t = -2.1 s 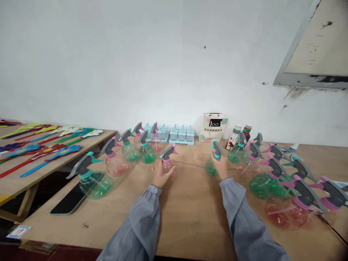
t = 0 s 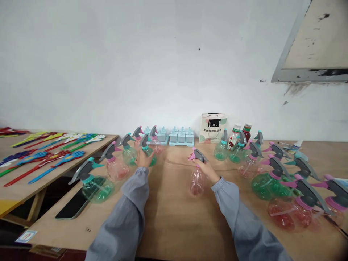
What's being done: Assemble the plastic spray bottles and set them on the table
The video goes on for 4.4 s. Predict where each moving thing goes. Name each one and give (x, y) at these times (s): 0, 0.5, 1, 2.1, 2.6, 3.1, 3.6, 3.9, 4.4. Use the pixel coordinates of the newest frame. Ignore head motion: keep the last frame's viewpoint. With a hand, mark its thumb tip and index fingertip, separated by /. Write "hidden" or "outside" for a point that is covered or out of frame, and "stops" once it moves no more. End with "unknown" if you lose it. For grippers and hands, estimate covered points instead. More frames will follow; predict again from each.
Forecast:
pink spray bottle: (197, 178) (199, 181) (198, 183) (196, 179) (194, 182) (213, 170) (230, 161) stops
green spray bottle: (147, 154) (164, 171) stops
left hand: (155, 152)/(143, 146) (170, 170)/(160, 161) stops
right hand: (192, 159)/(190, 156) (194, 162)/(191, 160) (195, 163)/(191, 160) (199, 159)/(197, 157) (195, 162)/(193, 161) (209, 150)/(210, 153) (229, 147)/(229, 147) (229, 148)/(231, 146) (227, 150)/(231, 147)

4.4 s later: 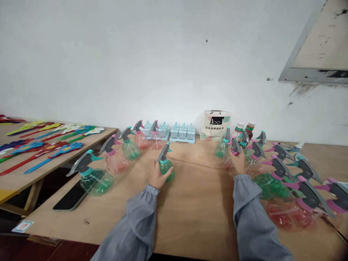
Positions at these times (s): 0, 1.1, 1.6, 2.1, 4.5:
green spray bottle: (166, 167) (194, 175) (195, 173) (196, 182) (207, 183)
pink spray bottle: (155, 138) hidden (160, 146) (170, 168) (169, 167)
right hand: (228, 148)/(233, 145) (189, 164)/(187, 154) (188, 163)/(186, 154) (194, 163)/(187, 154) (206, 160)/(204, 158)

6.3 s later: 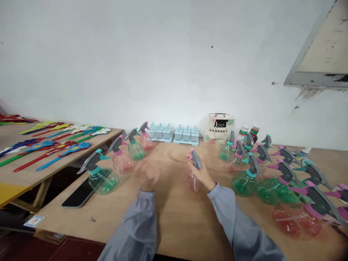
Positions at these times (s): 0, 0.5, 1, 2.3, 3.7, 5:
pink spray bottle: (194, 178) (200, 181) (197, 182) (195, 184) (203, 172) (212, 147)
green spray bottle: (102, 178) (141, 169) (170, 162) (171, 164) (170, 166) (172, 167)
right hand: (188, 162)/(188, 156) (198, 158)/(192, 154) (195, 163)/(192, 157) (196, 166)/(191, 163) (200, 158)/(202, 151) (205, 147)/(218, 146)

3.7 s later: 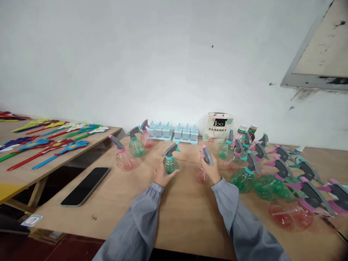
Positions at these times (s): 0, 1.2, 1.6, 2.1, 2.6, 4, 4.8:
pink spray bottle: (204, 170) (210, 145) (212, 143) stops
green spray bottle: (171, 164) (173, 165) (184, 169) (191, 168) (195, 173) (193, 177) (193, 175)
pink spray bottle: (125, 157) (125, 157) (125, 157) (127, 158) hidden (169, 170) (169, 170)
left hand: (177, 170)/(166, 156) (178, 171)/(168, 157) (182, 178)/(178, 162) (142, 157)/(126, 154) unknown
right hand: (200, 156)/(201, 149) (205, 146)/(217, 145) (191, 166)/(201, 152) (182, 162)/(190, 144) (191, 158)/(188, 147) (197, 157)/(193, 154) (197, 157)/(192, 153)

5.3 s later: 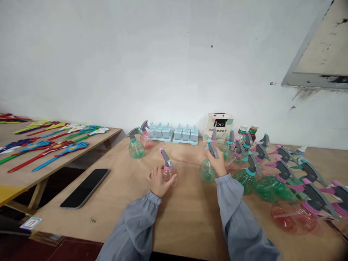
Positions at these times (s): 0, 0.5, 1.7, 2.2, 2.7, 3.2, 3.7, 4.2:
green spray bottle: (208, 167) (216, 163) (215, 158) stops
pink spray bottle: (169, 172) (169, 172) (183, 181) (191, 184) (195, 183) (194, 185) (193, 185) (190, 182)
green spray bottle: (136, 146) (136, 146) (136, 146) (136, 146) (159, 159) (166, 167) stops
left hand: (173, 174)/(165, 167) (172, 174)/(164, 167) (188, 195)/(185, 173) (140, 145)/(126, 143) (164, 162)/(153, 156) (173, 172)/(162, 163) stops
right hand: (207, 150)/(206, 150) (216, 148)/(217, 147) (177, 172)/(177, 156) (186, 165)/(182, 157) (194, 162)/(185, 156) (193, 163)/(186, 160) (195, 162)/(192, 158) (195, 161)/(193, 159)

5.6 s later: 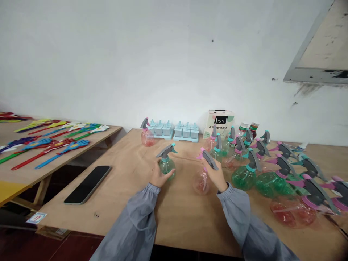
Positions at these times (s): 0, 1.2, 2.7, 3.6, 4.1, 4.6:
pink spray bottle: (203, 178) (223, 172) stops
green spray bottle: (166, 165) (169, 166) (194, 173) (192, 188) stops
pink spray bottle: (147, 136) (147, 136) (154, 145) (159, 169) stops
left hand: (173, 168)/(163, 159) (174, 170)/(164, 160) (158, 146)/(151, 141) (165, 172)/(157, 163) stops
right hand: (200, 158)/(200, 158) (216, 184)/(230, 178) (188, 167)/(186, 156) (191, 164)/(186, 160) stops

